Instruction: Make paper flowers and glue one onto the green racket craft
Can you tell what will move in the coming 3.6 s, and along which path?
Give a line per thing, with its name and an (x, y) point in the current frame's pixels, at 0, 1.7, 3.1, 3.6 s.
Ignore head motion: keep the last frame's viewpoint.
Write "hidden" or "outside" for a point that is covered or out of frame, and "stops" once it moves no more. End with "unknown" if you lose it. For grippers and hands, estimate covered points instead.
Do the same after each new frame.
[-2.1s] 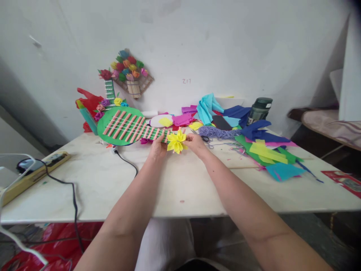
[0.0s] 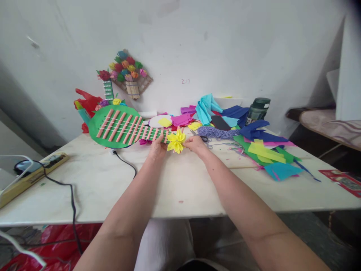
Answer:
green racket craft with striped lattice: (123, 128) (124, 122) (132, 122) (133, 124)

